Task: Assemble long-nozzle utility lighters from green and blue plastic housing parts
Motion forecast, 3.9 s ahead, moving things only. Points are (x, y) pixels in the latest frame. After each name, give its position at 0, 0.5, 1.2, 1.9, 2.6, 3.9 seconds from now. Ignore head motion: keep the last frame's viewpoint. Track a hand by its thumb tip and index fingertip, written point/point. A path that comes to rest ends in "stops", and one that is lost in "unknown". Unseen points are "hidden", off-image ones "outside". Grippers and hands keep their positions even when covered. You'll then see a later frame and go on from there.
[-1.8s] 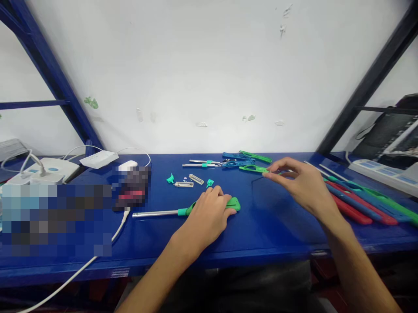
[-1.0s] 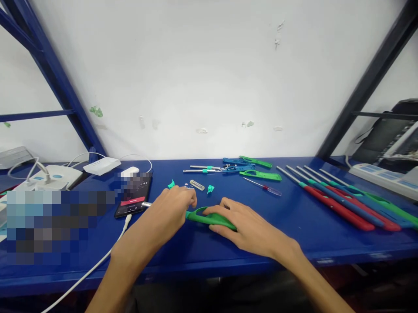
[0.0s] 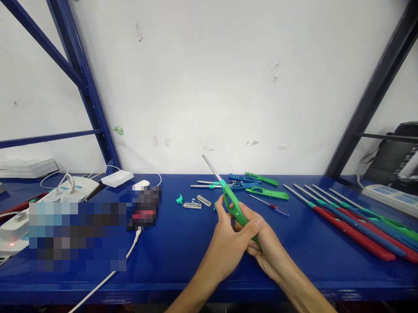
green long-nozzle lighter: (232, 200) (221, 212) (221, 213) (224, 211) (223, 205) (229, 201)
left hand: (258, 219)/(233, 197) (209, 179)/(217, 183) (221, 187)/(225, 194) (215, 182)/(219, 184) (255, 215)/(235, 204) (237, 201)/(217, 191)
right hand: (239, 203)/(229, 209) (230, 212)/(216, 212) (226, 215)/(216, 222) (237, 220)/(218, 208) (225, 220)/(219, 204) (235, 207)/(223, 205)

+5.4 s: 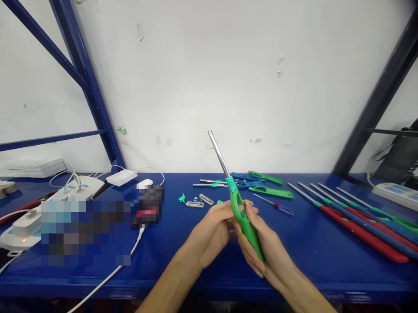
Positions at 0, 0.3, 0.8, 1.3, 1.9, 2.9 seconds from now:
left hand: (247, 207)/(254, 206) (248, 206)/(254, 203) (251, 207)/(255, 202) (232, 195)/(233, 191) (266, 224)/(242, 207) (277, 229)/(242, 207)
right hand: (243, 201)/(233, 226) (248, 199)/(239, 227) (250, 198)/(242, 230) (236, 214)/(227, 201) (245, 214)/(239, 207) (233, 218)/(231, 212)

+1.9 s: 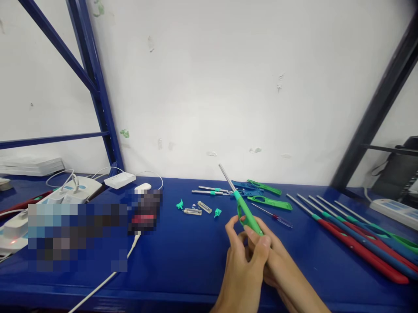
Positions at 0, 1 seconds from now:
left hand: (265, 236)/(241, 217) (276, 242)/(241, 217)
right hand: (244, 225)/(237, 217) (232, 228)/(230, 222)

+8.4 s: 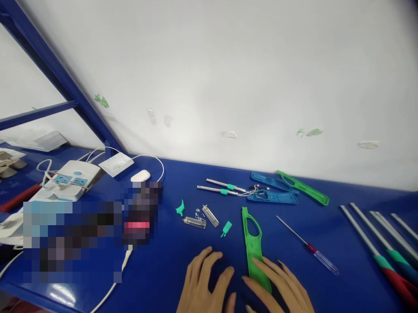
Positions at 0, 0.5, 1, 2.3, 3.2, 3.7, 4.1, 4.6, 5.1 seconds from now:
green housing half: hidden (254, 249) (254, 250) (252, 252) (247, 249) stops
metal nozzle with wires: (223, 191) (223, 191) (223, 191) (287, 165) (292, 201) (315, 203) (317, 203) (312, 202) (312, 197)
left hand: (222, 283)/(230, 268) (254, 287)/(257, 266) (245, 284)/(253, 273) (238, 283)/(250, 282) (233, 278)/(243, 260) (232, 276)/(236, 251) (231, 275)/(238, 253) (232, 278)/(243, 270) (232, 279)/(243, 277)

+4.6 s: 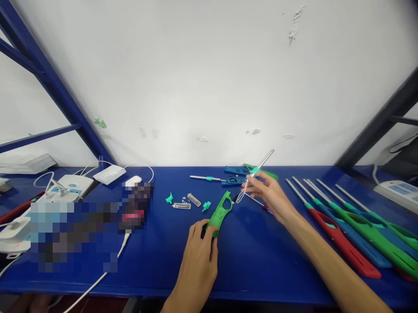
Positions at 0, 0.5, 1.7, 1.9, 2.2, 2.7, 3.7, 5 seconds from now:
green housing half: (220, 215) (217, 216) (204, 239) (207, 238) (210, 236) stops
metal nozzle with wires: (255, 171) (258, 171) (248, 184) (243, 187) (237, 192) (234, 193) (233, 194) (217, 208)
left hand: (212, 236)/(220, 230) (211, 237)/(220, 235) (189, 243)/(198, 235) (205, 235)/(209, 216) (202, 222)/(208, 215) (200, 221)/(206, 212) (208, 229)/(211, 217) (201, 221)/(204, 216)
right hand: (247, 175)/(248, 179) (249, 175)/(246, 173) (238, 189)/(239, 187) (234, 193)/(234, 191) (227, 196)/(227, 196) (226, 195)/(222, 194) (225, 199)/(224, 206) (218, 212)/(213, 211)

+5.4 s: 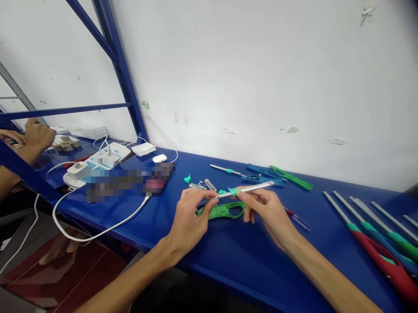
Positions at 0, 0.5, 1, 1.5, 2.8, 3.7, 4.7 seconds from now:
metal nozzle with wires: (235, 191) (248, 185) (262, 179) (278, 179) (257, 184) (257, 184) (274, 177)
left hand: (215, 199)/(218, 198) (219, 204)/(222, 192) (213, 204)/(222, 199) (205, 200)/(215, 186) (218, 207)/(224, 206) (213, 207)/(219, 195) (220, 239)/(220, 210)
right hand: (238, 192)/(231, 191) (253, 181)/(245, 182) (264, 173)/(257, 179) (278, 169)/(283, 186) (258, 178)/(256, 181) (258, 178)/(256, 180) (274, 169)/(269, 174)

